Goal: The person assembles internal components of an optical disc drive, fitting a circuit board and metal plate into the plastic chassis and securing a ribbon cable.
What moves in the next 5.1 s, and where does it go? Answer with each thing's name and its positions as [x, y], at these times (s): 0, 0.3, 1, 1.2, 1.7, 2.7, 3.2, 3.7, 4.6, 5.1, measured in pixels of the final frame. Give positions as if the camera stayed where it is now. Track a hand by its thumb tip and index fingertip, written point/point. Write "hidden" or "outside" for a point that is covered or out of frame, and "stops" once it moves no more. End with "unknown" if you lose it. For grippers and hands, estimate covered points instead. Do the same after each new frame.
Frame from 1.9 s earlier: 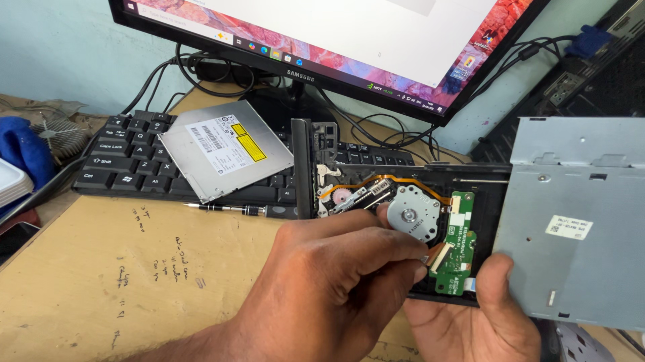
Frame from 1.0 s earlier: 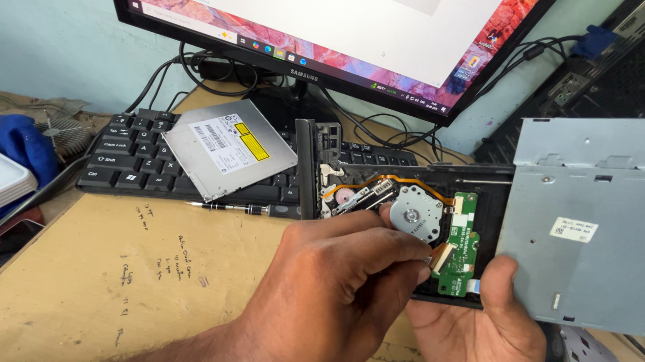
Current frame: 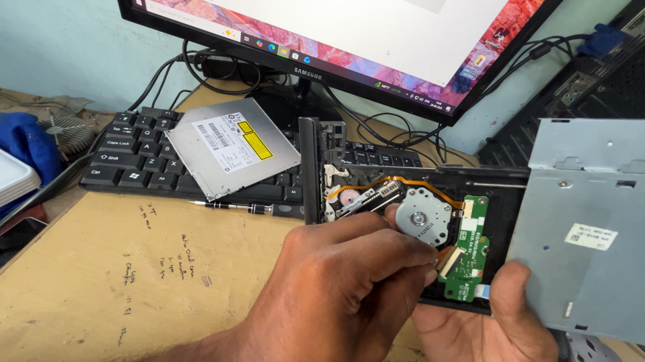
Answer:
left hand: [419, 275]/[429, 259] [419, 275]/[430, 261] [414, 285]/[431, 258] [410, 287]/[427, 260] [414, 286]/[429, 258] [407, 291]/[424, 255] [410, 292]/[430, 254] stops
right hand: [517, 256]/[453, 191] [519, 258]/[454, 192] [517, 259]/[450, 193] [515, 262]/[451, 194] [523, 258]/[459, 190] [524, 261]/[467, 202] [526, 263]/[466, 203] stops

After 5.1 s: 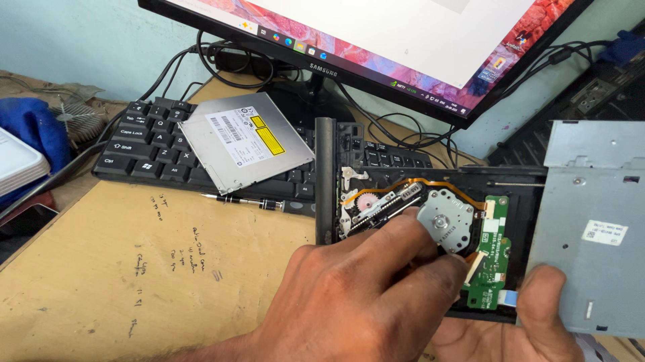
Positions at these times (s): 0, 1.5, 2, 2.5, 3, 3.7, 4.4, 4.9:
open optical disc drive: [508, 236] [503, 238] [494, 238] [489, 239] [483, 240] [483, 241] [480, 241] [477, 244]
left hand: [434, 298]/[455, 257] [439, 295]/[457, 262] [444, 293]/[459, 260] [431, 287]/[454, 262] [430, 290]/[443, 267] [432, 292]/[447, 267] [433, 291]/[445, 270] [424, 287]/[432, 267]
right hand: [548, 270]/[480, 209] [514, 272]/[451, 227] [509, 273]/[468, 229] [504, 275]/[456, 227] [498, 269]/[447, 222] [494, 269]/[461, 220] [494, 267]/[452, 218] [503, 269]/[457, 220]

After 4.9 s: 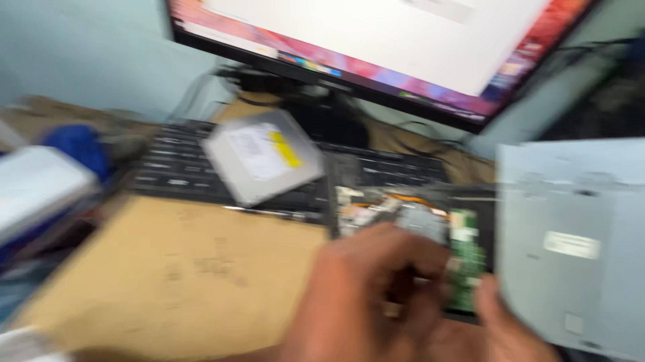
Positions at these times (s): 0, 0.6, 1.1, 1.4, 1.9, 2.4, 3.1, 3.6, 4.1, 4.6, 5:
open optical disc drive: [486, 245] [458, 235] [468, 237] [469, 240] [467, 237] [461, 239] [457, 243] [457, 248] [459, 235] [489, 227] [494, 227]
left hand: [430, 288]/[437, 268] [420, 279]/[426, 257] [426, 276]/[432, 260] [431, 283]/[434, 259] [413, 273]/[434, 260] [425, 276]/[438, 258] [423, 278]/[432, 258] [422, 289]/[429, 259] [430, 264]/[438, 248] [429, 296]/[443, 245] [424, 289]/[430, 267]
right hand: [512, 270]/[466, 222] [457, 268]/[397, 250] [473, 264]/[452, 227] [473, 267]/[455, 227] [474, 268]/[453, 234] [470, 268]/[449, 240] [467, 276]/[454, 232] [466, 282]/[455, 235] [473, 264]/[448, 231] [505, 252]/[470, 222] [509, 252]/[471, 224]

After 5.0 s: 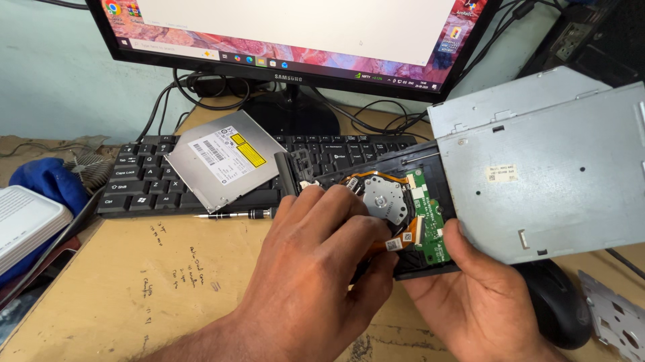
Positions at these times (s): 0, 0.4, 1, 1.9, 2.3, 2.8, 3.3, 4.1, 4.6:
open optical disc drive: [444, 198] [447, 198] [471, 190] [484, 186] [474, 180] [478, 180] [466, 189] [510, 180] [540, 175]
left hand: [380, 266]/[380, 244] [393, 270]/[384, 214] [357, 212]/[306, 145] [339, 195]/[330, 144] [344, 182]/[336, 144] [341, 184]/[331, 143] [343, 191]/[295, 135] [270, 134]/[278, 126] [246, 152]/[207, 118]
right hand: [459, 219]/[426, 198] [460, 219]/[430, 194] [483, 210]/[434, 173] [532, 191]/[444, 163] [551, 186]/[460, 158] [556, 185]/[499, 160] [546, 187]/[490, 165] [594, 168]/[546, 142] [629, 173]/[581, 137]

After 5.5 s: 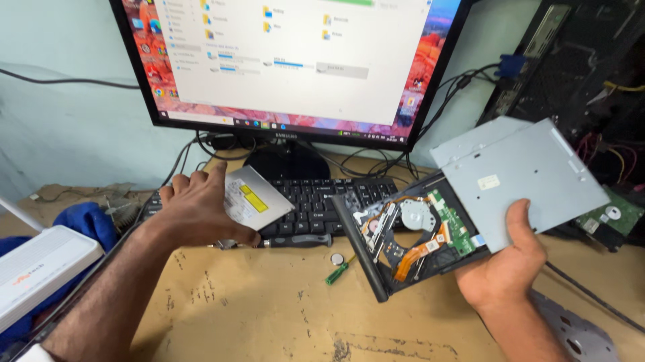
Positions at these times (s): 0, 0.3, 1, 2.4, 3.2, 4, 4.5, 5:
open optical disc drive: [461, 208] [456, 213] [447, 216] [448, 212] [451, 211] [451, 201] [434, 203] [434, 228]
metal cover plate with yellow label: [245, 201] [256, 190] [330, 202] [387, 217] [382, 210] [394, 217] [389, 229] [380, 236]
left hand: [250, 247]/[217, 165] [262, 235]/[213, 160] [329, 262]/[297, 166] [368, 244]/[342, 173] [387, 288]/[333, 166] [395, 289]/[348, 165] [391, 296]/[358, 179] [365, 300]/[359, 167]
right hand: [524, 198]/[493, 178] [516, 203]/[489, 185] [500, 199]/[481, 188] [488, 199]/[475, 191] [500, 207]/[484, 191] [496, 202]/[471, 186] [481, 205]/[444, 192] [477, 227]/[435, 214]

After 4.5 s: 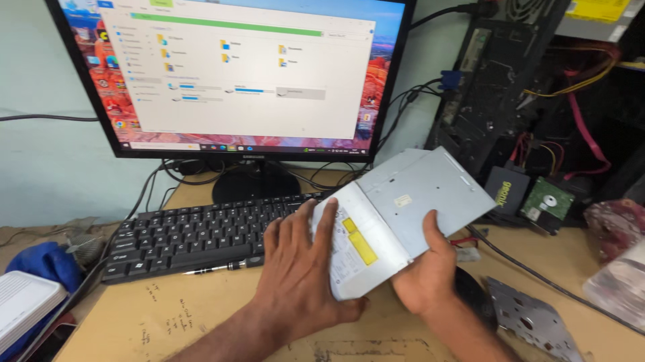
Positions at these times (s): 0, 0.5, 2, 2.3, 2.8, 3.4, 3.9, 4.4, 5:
open optical disc drive: [395, 213] [396, 237] [335, 230] [326, 243] [324, 254] stops
metal cover plate with yellow label: [356, 242] [348, 250] [214, 234] stops
black computer mouse: [475, 296] [475, 296] [475, 296] [434, 293] [449, 306] [452, 300] stops
left hand: [362, 305]/[323, 199] [338, 312]/[323, 190] [329, 301]/[307, 191] [313, 313]/[296, 194] [313, 328]/[296, 204] [319, 331]/[300, 205] stops
right hand: [435, 213]/[403, 202] [432, 233]/[397, 224] [441, 269]/[411, 239] [422, 302]/[423, 275] [441, 312]/[442, 284] [440, 305]/[444, 282] stops

